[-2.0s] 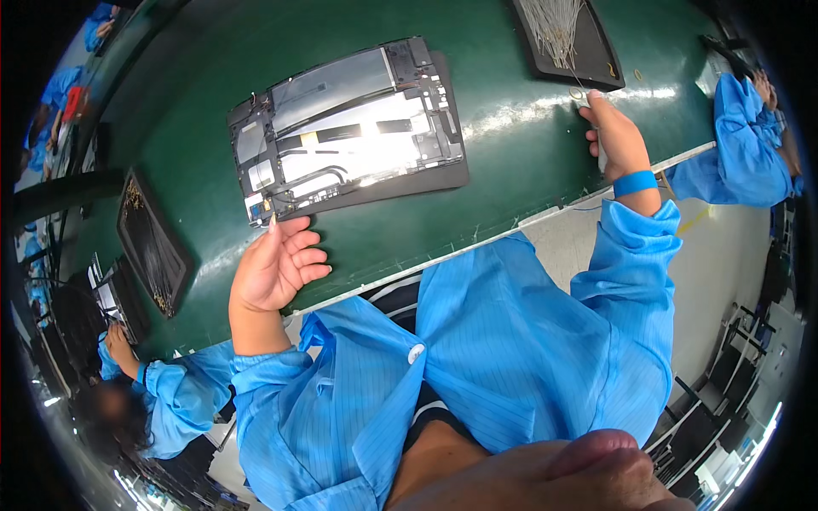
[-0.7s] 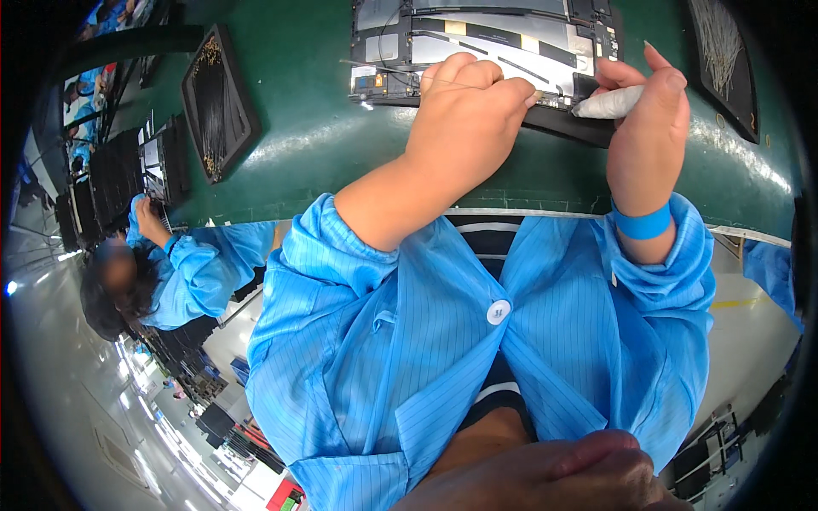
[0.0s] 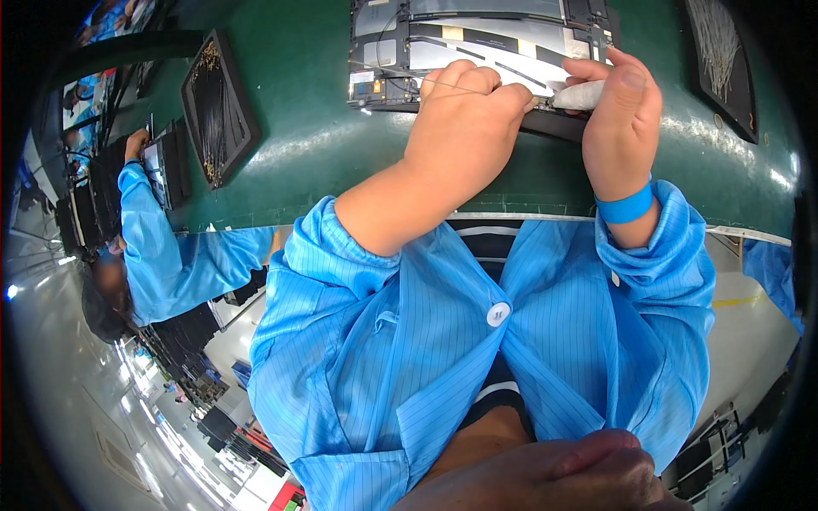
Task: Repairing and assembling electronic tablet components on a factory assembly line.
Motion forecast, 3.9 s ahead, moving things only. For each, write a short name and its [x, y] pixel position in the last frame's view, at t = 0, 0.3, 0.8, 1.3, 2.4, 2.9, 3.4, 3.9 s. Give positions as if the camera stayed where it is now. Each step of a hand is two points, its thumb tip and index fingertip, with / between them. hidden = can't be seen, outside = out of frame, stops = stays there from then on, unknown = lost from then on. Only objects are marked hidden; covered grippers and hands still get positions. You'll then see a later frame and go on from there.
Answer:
open tablet chassis on foam pad: [479, 49] [479, 49] [479, 49] [467, 33] outside stops
open tablet chassis on foam pad: hidden hidden hidden hidden hidden outside [416, 72] [416, 50]
white tape-wrapped pressing tool: [582, 96] [569, 89] [630, 125] [627, 154] outside [564, 8] [470, 221] [468, 213]
thin gray antenna cable: [441, 84] [415, 73] [490, 57] [441, 39] hidden hidden hidden hidden
left hand: [521, 107]/[520, 98] [517, 111]/[522, 107] [350, 37]/[344, 36] [321, 27]/[339, 28] [371, 25]/[364, 29] [347, 8]/outside [328, 55]/[342, 57] [226, 104]/[228, 113]
right hand: [620, 70]/[599, 50] [545, 67]/[544, 53] [645, 57]/[624, 55] [606, 62]/[586, 99] unknown

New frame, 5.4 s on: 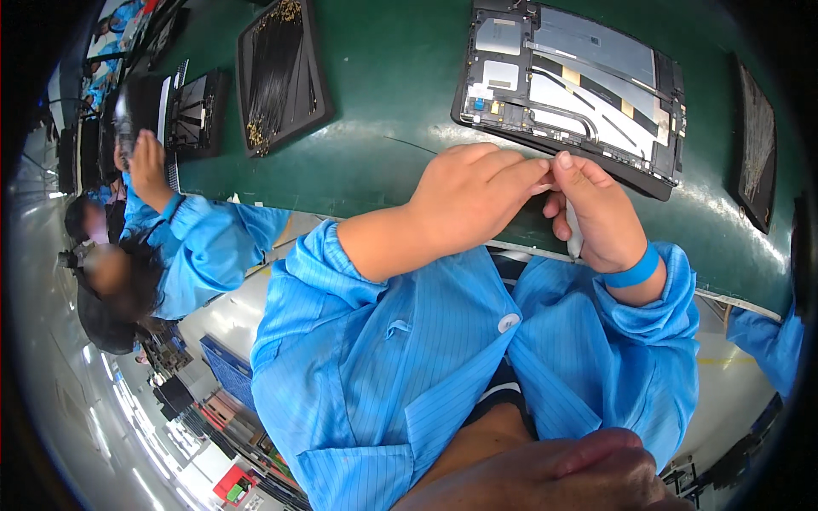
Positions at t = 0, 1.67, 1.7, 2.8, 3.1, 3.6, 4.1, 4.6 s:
white tape-wrapped pressing tool: [574, 230] [585, 123] [585, 123] [577, 115] [590, 118] [591, 119] [586, 122] [582, 122]
left hand: [523, 191]/[540, 167] [531, 141]/[534, 131] [531, 140]/[534, 130] [524, 139]/[531, 129] [529, 137]/[531, 128] stops
right hand: [560, 157]/[540, 168] [616, 91]/[601, 81] [616, 91]/[600, 81] [585, 72]/[577, 70] [622, 81]/[601, 72] [633, 87]/[608, 71] [622, 91]/[605, 73] [615, 91]/[597, 75]

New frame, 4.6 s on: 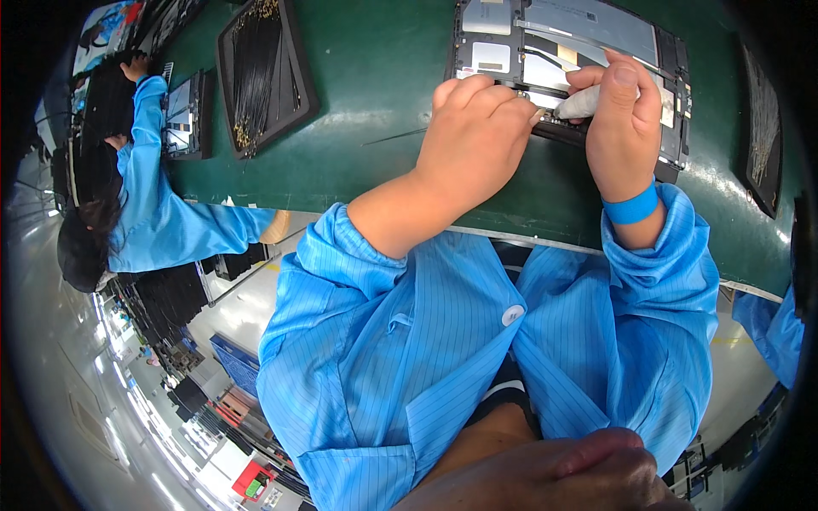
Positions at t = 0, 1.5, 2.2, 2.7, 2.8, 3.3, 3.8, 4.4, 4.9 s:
white tape-wrapped pressing tool: [582, 103] [580, 103] [580, 103] [580, 102] [580, 102] [581, 101] [581, 102] [581, 104] [576, 74]
right hand: [615, 69]/[595, 52] [608, 65]/[594, 53] [608, 65]/[590, 53] [606, 63]/[590, 52] [605, 63]/[590, 53] [606, 64]/[591, 54] [609, 62]/[590, 53] [612, 67]/[597, 55] [553, 54]/[551, 54]

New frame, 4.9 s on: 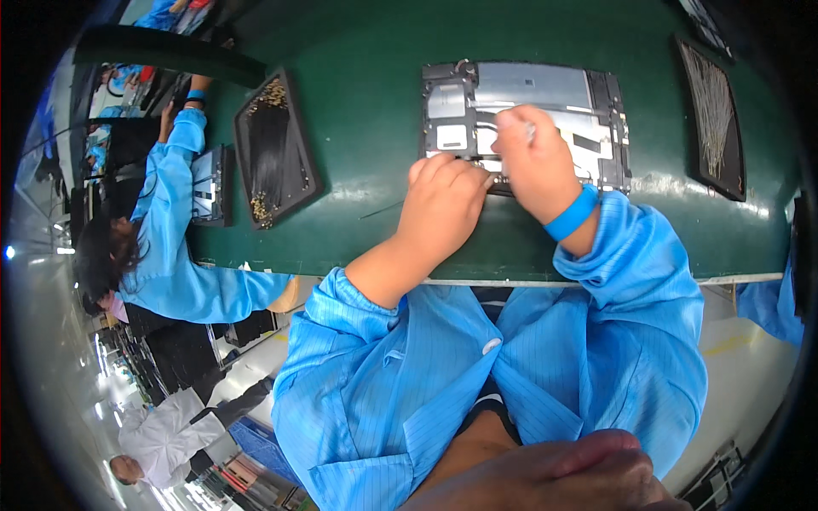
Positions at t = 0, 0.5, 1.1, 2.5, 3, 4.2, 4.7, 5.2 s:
white tape-wrapped pressing tool: [521, 135] [540, 136] [536, 140] hidden hidden [588, 271] [634, 192] [614, 172]
thin black antenna cable: [396, 206] [429, 192] [467, 177] [505, 173] [507, 176] hidden [445, 146] [445, 146]
thin gray antenna cable: hidden hidden hidden hidden hidden [552, 253] [478, 160] [479, 152]
left hand: [482, 189]/[484, 176] [377, 169]/[371, 173] [420, 180]/[425, 178] [469, 174]/[477, 195] [484, 183]/[488, 194] [543, 258]/[549, 235] [551, 195]/[563, 181] [557, 188]/[561, 178]
right hand: [498, 124]/[502, 123] [559, 87]/[540, 89] [554, 90]/[534, 91] [711, 113]/[711, 105] [729, 140]/[735, 147] [569, 243]/[569, 246] [658, 142]/[635, 135] [650, 150]/[629, 131]

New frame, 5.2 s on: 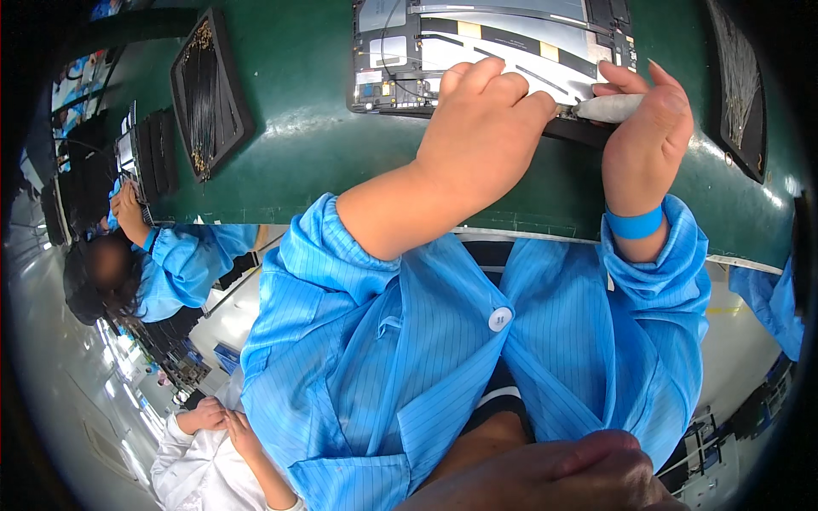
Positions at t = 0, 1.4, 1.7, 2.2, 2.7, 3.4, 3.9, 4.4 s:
open tablet chassis on foam pad: hidden hidden hidden outside [477, 69] stops
white tape-wrapped pressing tool: [611, 109] outside outside [474, 80] [501, 232] [483, 221] [490, 160] [525, 201]
left hand: [533, 119]/[539, 107] [312, 26]/[325, 36] [320, 18]/[330, 33] outside [245, 42]/[253, 55] [192, 91]/[195, 94] [233, 73]/[235, 77] [356, 113]/[351, 116]

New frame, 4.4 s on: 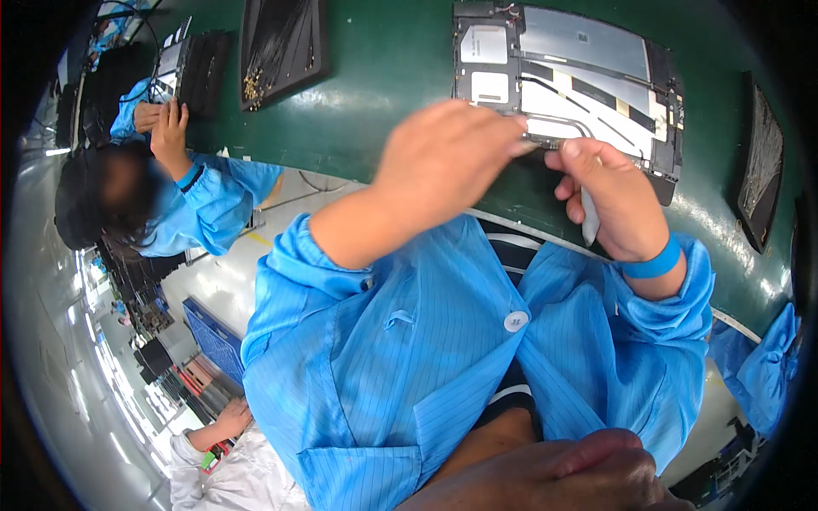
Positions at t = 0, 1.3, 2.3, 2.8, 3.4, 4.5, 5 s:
white tape-wrapped pressing tool: [589, 215] [576, 131] [583, 136] [544, 107] hidden hidden [675, 201]
thin black antenna cable: [537, 144] [410, 148] [507, 172] [503, 142] [573, 70] stops
left hand: [463, 93]/[447, 95] [511, 137]/[497, 147] [475, 183]/[479, 170] [505, 182]/[509, 173] outside outside [618, 160]/[694, 136]
right hand: [571, 146]/[556, 154] [616, 110]/[596, 88] [627, 89]/[596, 85] [526, 109]/[523, 88] [712, 204]/[716, 207] [695, 201]/[699, 200] [664, 196]/[636, 164]

